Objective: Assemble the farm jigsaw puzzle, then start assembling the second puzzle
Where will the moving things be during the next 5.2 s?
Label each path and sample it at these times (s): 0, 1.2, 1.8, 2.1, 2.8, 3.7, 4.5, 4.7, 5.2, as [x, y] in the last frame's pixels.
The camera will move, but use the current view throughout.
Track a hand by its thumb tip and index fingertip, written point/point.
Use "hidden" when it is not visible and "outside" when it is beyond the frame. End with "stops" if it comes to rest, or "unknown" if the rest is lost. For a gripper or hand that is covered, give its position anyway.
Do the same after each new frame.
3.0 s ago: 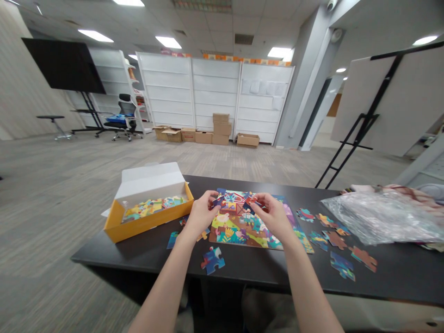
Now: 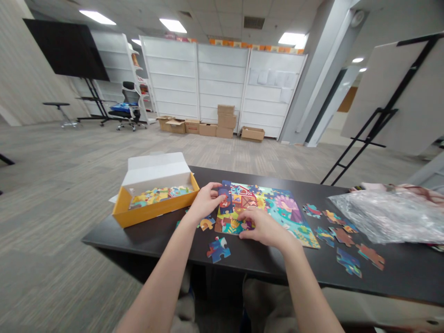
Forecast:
dark blue multicolored puzzle piece: [195, 211] [195, 211] [195, 211] [195, 211] [195, 211] [195, 211] [198, 212] [198, 211] [204, 202]
left hand: [229, 197]/[224, 187] [223, 208]/[227, 209] [227, 211]/[227, 207] [227, 210]/[227, 205] [227, 211]/[227, 206] [181, 214]/[183, 213] [193, 213]/[192, 207] [191, 214]/[192, 207] [198, 204]/[196, 206]
right hand: [240, 237]/[237, 223] [247, 238]/[242, 225] [248, 237]/[244, 225] [248, 236]/[245, 225] [249, 237]/[245, 226] [267, 214]/[266, 214] [269, 213]/[267, 214] [272, 212]/[270, 214] [273, 211]/[271, 214]

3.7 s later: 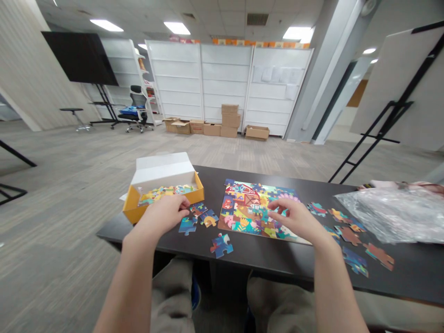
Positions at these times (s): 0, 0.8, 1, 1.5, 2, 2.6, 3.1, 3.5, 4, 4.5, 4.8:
dark blue multicolored puzzle piece: [198, 209] [200, 208] [200, 208] [205, 199] [212, 193] [201, 190] [179, 174] [181, 175] [190, 181] [196, 197] [197, 207]
navy puzzle piece with yellow spots: hidden hidden hidden hidden [261, 187] [255, 187] [255, 188] [255, 187] [252, 188] [251, 183] [210, 195]
left hand: [185, 211]/[188, 210] [197, 210]/[196, 205] [195, 211]/[196, 204] [201, 201]/[200, 203] [208, 197]/[208, 195] [197, 195]/[198, 194] [180, 181]/[176, 178] [181, 181]/[179, 179] [189, 187]/[190, 183] [194, 197]/[197, 189] [195, 203]/[198, 201]
right hand: [269, 211]/[269, 212] [272, 211]/[270, 212] [274, 210]/[273, 212] [275, 208]/[273, 211] [262, 185]/[263, 188] [254, 189]/[259, 187] [255, 191]/[257, 187] [256, 190]/[257, 187] [254, 193]/[257, 191] [248, 186]/[247, 185] [214, 195]/[210, 194]

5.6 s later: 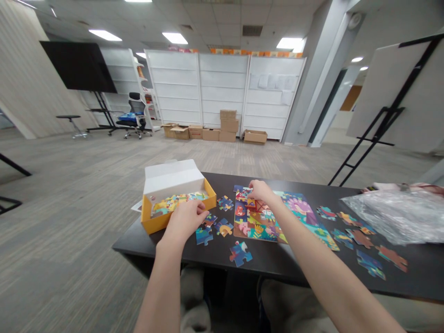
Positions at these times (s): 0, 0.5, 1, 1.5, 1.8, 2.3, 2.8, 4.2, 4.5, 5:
light blue patterned puzzle piece: [246, 194] [251, 195] [247, 215] [245, 221] [251, 222] [259, 219] [246, 210] [248, 229] stops
left hand: [206, 213]/[205, 212] [226, 206]/[227, 206] [246, 227]/[247, 205] [247, 230]/[249, 212] [253, 234]/[256, 216] [258, 229]/[256, 208] [242, 208]/[236, 201] [246, 227]/[241, 222] [246, 227]/[241, 221] [250, 229]/[249, 225]
right hand: [249, 197]/[249, 188] [254, 197]/[255, 200] [256, 218]/[255, 218] [251, 215]/[249, 218] [255, 218]/[254, 215] [261, 214]/[262, 215] [258, 235]/[257, 223] [264, 241]/[260, 228] stops

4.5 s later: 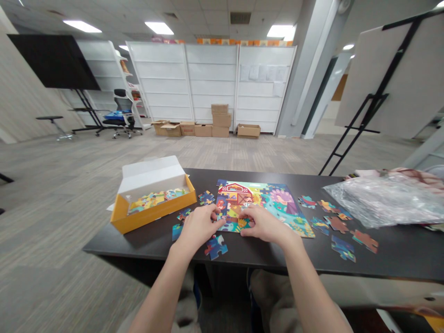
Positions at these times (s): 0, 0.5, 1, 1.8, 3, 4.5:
left hand: [224, 220]/[220, 215] [227, 223]/[227, 219] [230, 224]/[232, 223] [219, 230]/[221, 218] [230, 237]/[230, 222] [258, 235]/[260, 228]
right hand: [242, 234]/[239, 222] [242, 233]/[239, 221] [242, 234]/[238, 221] [277, 203]/[274, 201] [257, 236]/[255, 224] [269, 230]/[263, 224]

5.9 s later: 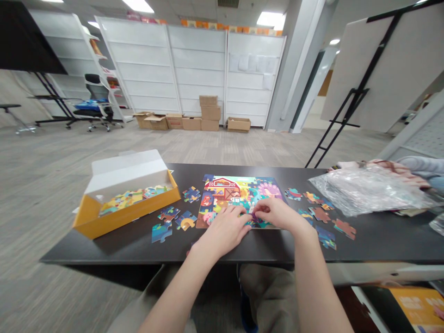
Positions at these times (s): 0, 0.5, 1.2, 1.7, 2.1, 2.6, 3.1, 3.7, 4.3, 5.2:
blue puzzle piece with red tab: [198, 251] [198, 251] [198, 251] [198, 251] [198, 251] [199, 249] [220, 244] [224, 239] stops
left hand: [251, 228]/[253, 221] [250, 227]/[252, 220] [202, 218]/[201, 213] [164, 199]/[167, 198] [184, 212]/[185, 210] [198, 265]/[207, 239] [219, 258]/[225, 239] [229, 248]/[227, 236] [226, 223]/[220, 228] [218, 216]/[211, 222]
right hand: [258, 213]/[253, 216] [256, 213]/[253, 213] [241, 218]/[240, 220] [232, 229]/[229, 215] [231, 229]/[229, 214] [232, 229]/[229, 215] [241, 217]/[239, 210] [331, 207]/[328, 209] [291, 195]/[294, 196] [302, 196]/[301, 192]

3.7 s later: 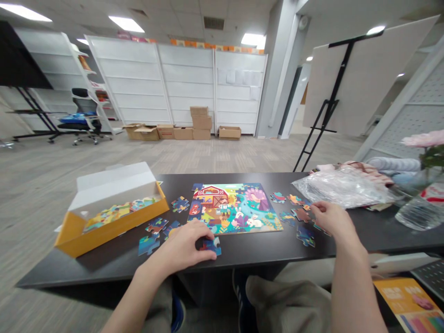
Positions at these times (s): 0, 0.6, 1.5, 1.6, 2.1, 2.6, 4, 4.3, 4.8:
light blue patterned puzzle piece: [213, 228] [213, 228] [213, 228] [213, 228] [213, 228] [213, 228] [202, 228] stops
left hand: [215, 255]/[213, 243] [212, 230]/[207, 236] [203, 224]/[198, 230] [203, 223]/[198, 229] [200, 219]/[196, 227] [192, 206]/[194, 205] [192, 238]/[196, 229] [191, 239]/[195, 228] [191, 234]/[197, 226]
right hand: [311, 208]/[309, 210] [275, 199]/[279, 200] [285, 199]/[285, 196] [279, 199]/[276, 194] [276, 200]/[271, 193] [269, 193]/[267, 190] [211, 213]/[210, 209] [211, 222]/[211, 221] [212, 223]/[211, 222]

